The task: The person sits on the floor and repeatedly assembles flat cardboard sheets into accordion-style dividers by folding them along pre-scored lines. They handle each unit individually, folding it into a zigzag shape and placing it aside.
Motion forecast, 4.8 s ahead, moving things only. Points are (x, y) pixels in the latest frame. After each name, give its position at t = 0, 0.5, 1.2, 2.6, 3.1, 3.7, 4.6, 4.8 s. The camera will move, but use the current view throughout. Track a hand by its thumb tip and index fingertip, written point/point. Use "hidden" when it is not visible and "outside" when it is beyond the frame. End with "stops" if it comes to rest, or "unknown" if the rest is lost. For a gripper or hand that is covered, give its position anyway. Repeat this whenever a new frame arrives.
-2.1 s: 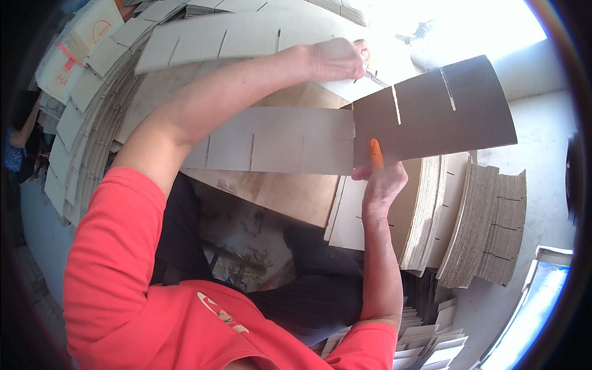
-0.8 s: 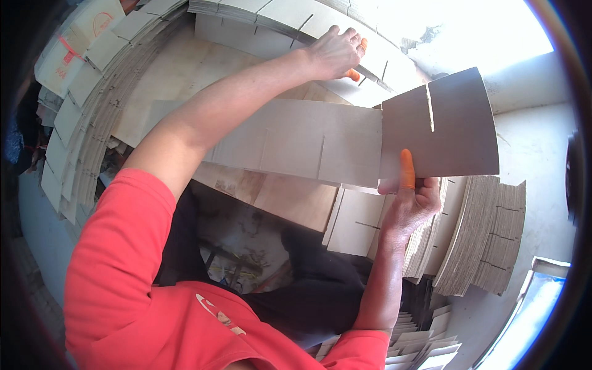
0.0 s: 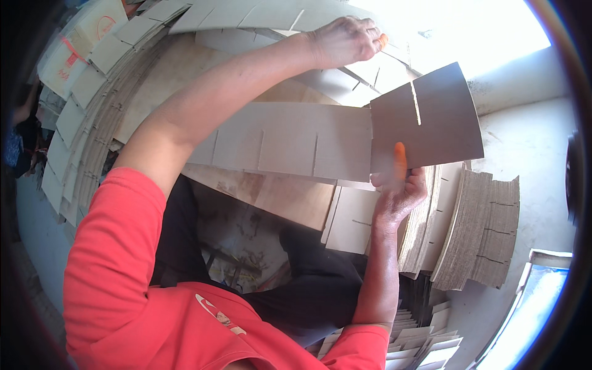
short slotted cardboard strip: (418, 125) (405, 104) (315, 161) (327, 194) stops
long slotted cardboard strip: (268, 174) (245, 188) (214, 169) (207, 179) (195, 180) (192, 177) (184, 177) (181, 174)
long slotted cardboard strip: (268, 139) (197, 173) (273, 158) (165, 189) stops
long slotted cardboard strip: (291, 17) (246, 41) (222, 103) (235, 114) stops
short slotted cardboard strip: hidden hidden hidden (396, 189) (397, 186) (433, 196) (323, 156) (321, 160)
left hand: (366, 47)/(381, 38) (347, 87)/(364, 75) (258, 170)/(265, 136) (268, 193)/(265, 185) (257, 190)/(260, 177) (250, 188)/(251, 175) (250, 187)/(250, 182) (254, 194)/(253, 180)
right hand: (397, 151)/(398, 146) (390, 144)/(391, 132) (320, 111)/(332, 112) (391, 230)/(395, 239) (399, 228)/(406, 232) (434, 234)/(446, 228) (356, 224)/(371, 202) (357, 228)/(371, 206)

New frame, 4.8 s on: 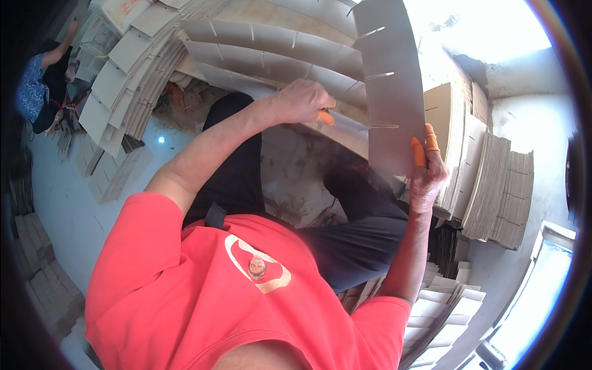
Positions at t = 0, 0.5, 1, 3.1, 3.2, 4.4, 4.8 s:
long slotted cardboard strip: (264, 91) (290, 101) (290, 101) (283, 98) (283, 104) (253, 89) (254, 88)
long slotted cardboard strip: (291, 43) (274, 36) (285, 27) stops
short slotted cardboard strip: (393, 83) (369, 84) (364, 76) (352, 90) stops
short slotted cardboard strip: hidden hidden (433, 125) (460, 118) (458, 127) (353, 62) (341, 66)
left hand: (326, 117)/(325, 106) (318, 44)/(318, 39) (325, 39)/(324, 35) (264, 102)/(264, 87) (263, 98)/(263, 84) (298, 102)/(299, 98) (295, 98)/(295, 98)
right hand: (416, 143)/(426, 125) (395, 144)/(400, 124) (385, 132)/(388, 106) (476, 146)/(474, 147) (476, 147)/(473, 147) (378, 74)/(386, 78) (364, 62)/(366, 45)

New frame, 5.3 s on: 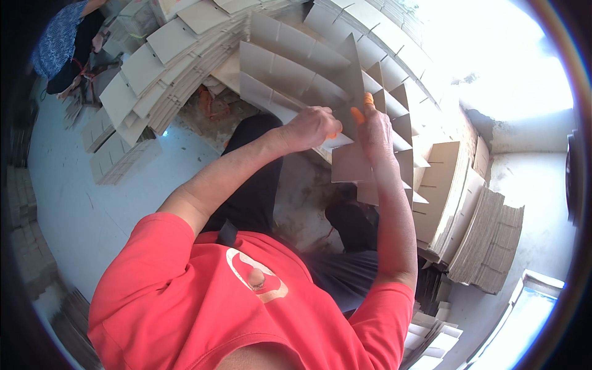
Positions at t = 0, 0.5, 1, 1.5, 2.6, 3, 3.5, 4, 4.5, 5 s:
long slotted cardboard strip: (291, 113) (334, 138) (313, 139) (318, 137) (299, 125) (301, 127) (301, 127) (304, 124) (307, 125) (336, 138)
short slotted cardboard strip: (437, 190) (437, 190) (437, 190) (478, 207) (336, 86) (330, 79) (324, 80) (318, 83) (320, 111) (321, 101)
left hand: (328, 131)/(332, 130) (335, 132)/(341, 123) (276, 135)/(278, 107) (285, 121)/(287, 93) (291, 107)/(293, 106) (295, 106)/(297, 105) (300, 106)/(299, 106) (301, 106)/(303, 106) (304, 109)/(308, 106) (288, 108)/(295, 85)
right hand: (361, 112)/(367, 101) (381, 127)/(381, 121) (430, 200)/(445, 194) (463, 198)/(476, 206) (366, 99)/(373, 71) (358, 91)/(366, 61) (355, 76)/(353, 64) (334, 90)/(342, 75) (330, 105)/(335, 102) (435, 211)/(447, 211)

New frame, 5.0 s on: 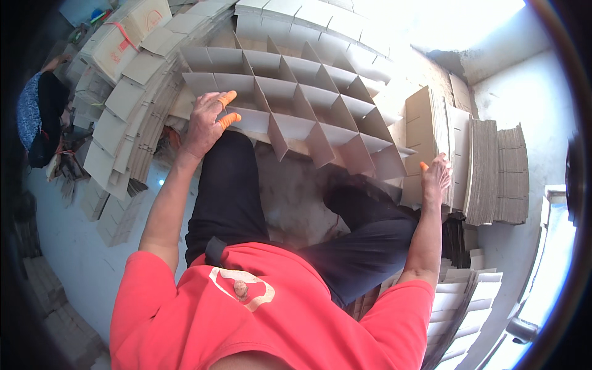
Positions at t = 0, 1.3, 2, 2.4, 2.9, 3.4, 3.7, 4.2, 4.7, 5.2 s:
short slotted cardboard strip: (374, 122) (374, 122) (374, 122) (374, 122) (361, 137) hidden hidden hidden hidden hidden
long slotted cardboard strip: (291, 128) (218, 122) (226, 111) (253, 114) (295, 119) outside outside (149, 61) (160, 46) hidden
long slotted cardboard strip: (287, 94) (287, 94) (287, 94) (287, 94) (302, 108) hidden hidden hidden hidden hidden
long slotted cardboard strip: (291, 68) (291, 68) (291, 68) (291, 68) (306, 103) hidden hidden hidden hidden hidden
short slotted cardboard strip: (421, 143) (211, 70) (221, 77) (241, 98) hidden hidden hidden hidden hidden hidden
short slotted cardboard strip: hidden (417, 132) (417, 132) (417, 132) (417, 132) (417, 132) (421, 138) (434, 127) (446, 73) (426, 78)
left hand: (238, 118)/(234, 94) (214, 108)/(215, 105) (227, 99)/(227, 97) (231, 103)/(232, 80) (270, 99)/(288, 80) outside (141, 18)/(142, 0) (154, 83)/(147, 77) (335, 49)/(329, 36) (363, 41)/(366, 41)
right hand: (429, 162)/(441, 158) (249, 62)/(257, 34) (242, 80)/(241, 70) (275, 60)/(286, 48) (362, 107)/(371, 94) (424, 154)/(439, 141) (433, 156)/(441, 145) (452, 145)/(457, 151) (453, 110)/(454, 112) (427, 109)/(426, 114)

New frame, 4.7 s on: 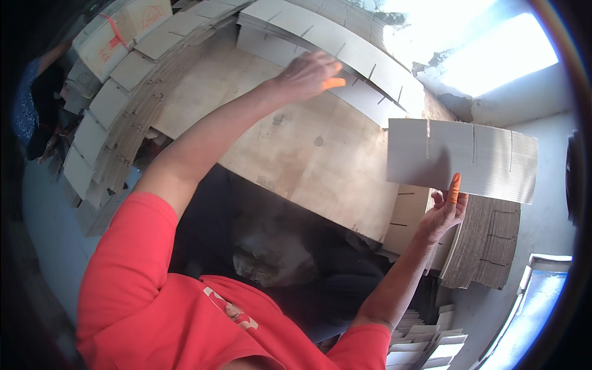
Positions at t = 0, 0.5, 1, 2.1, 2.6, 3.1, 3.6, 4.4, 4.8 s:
short slotted cardboard strip: (461, 159) (434, 151) (446, 157) (434, 156) (448, 151) (447, 137) (440, 140) stops
long slotted cardboard strip: (342, 44) (336, 45) (317, 70) (338, 157) (328, 150) (313, 150) (318, 161) (328, 174) (329, 172)
long slotted cardboard strip: hidden hidden hidden (350, 52) (339, 56) (321, 85) (335, 99) (337, 135) (344, 134)
long slotted cardboard strip: hidden hidden hidden hidden hidden hidden (358, 60) (328, 41) (335, 43)
left hand: (337, 85)/(334, 68) (372, 77)/(375, 77) (367, 116)/(367, 116) (369, 84)/(376, 67) (370, 83)/(372, 81) (367, 110)/(372, 105) (370, 137)/(378, 133) (367, 84)/(371, 72) (373, 82)/(373, 80)
right hand: (453, 180)/(454, 181) (425, 170)/(423, 174) (428, 172)/(426, 175) (403, 158)/(402, 163) (402, 164)/(404, 169) (400, 162)/(400, 163) (399, 162)/(400, 162) (415, 167)/(415, 167) (417, 166)/(415, 166)

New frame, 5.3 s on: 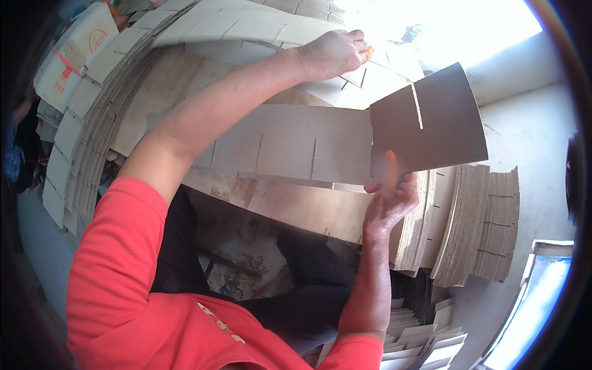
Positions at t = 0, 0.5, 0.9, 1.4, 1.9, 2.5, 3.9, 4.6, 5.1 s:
short slotted cardboard strip: (421, 125) (419, 113) (393, 132) (347, 179) (341, 187) stops
long slotted cardboard strip: (273, 179) (261, 191) (249, 201) (247, 168) (244, 188) (238, 189) (226, 190) stops
long slotted cardboard strip: (268, 143) (239, 163) (211, 203) (248, 162) (216, 154) stops
long slotted cardboard strip: (278, 26) (265, 31) (246, 68) (217, 119) (236, 118) (236, 118) (216, 101) (220, 91) (188, 95)
short slotted cardboard strip: hidden hidden hidden (401, 179) (395, 182) (436, 162) (333, 149) (319, 146) (316, 147)
left hand: (354, 58)/(369, 51) (352, 60)/(374, 49) (355, 111)/(367, 105) (290, 153)/(281, 131) (250, 174)/(251, 174) (256, 185)/(255, 176) (262, 98)/(259, 96) (266, 92)/(260, 89) (288, 143)/(275, 127)
right hand: (390, 159)/(391, 153) (387, 156)/(386, 160) (388, 154)/(390, 157) (354, 137)/(358, 134) (393, 224)/(413, 225) (429, 230)/(447, 221) (352, 217)/(370, 190) (335, 206)/(349, 173) (332, 206)/(338, 171)

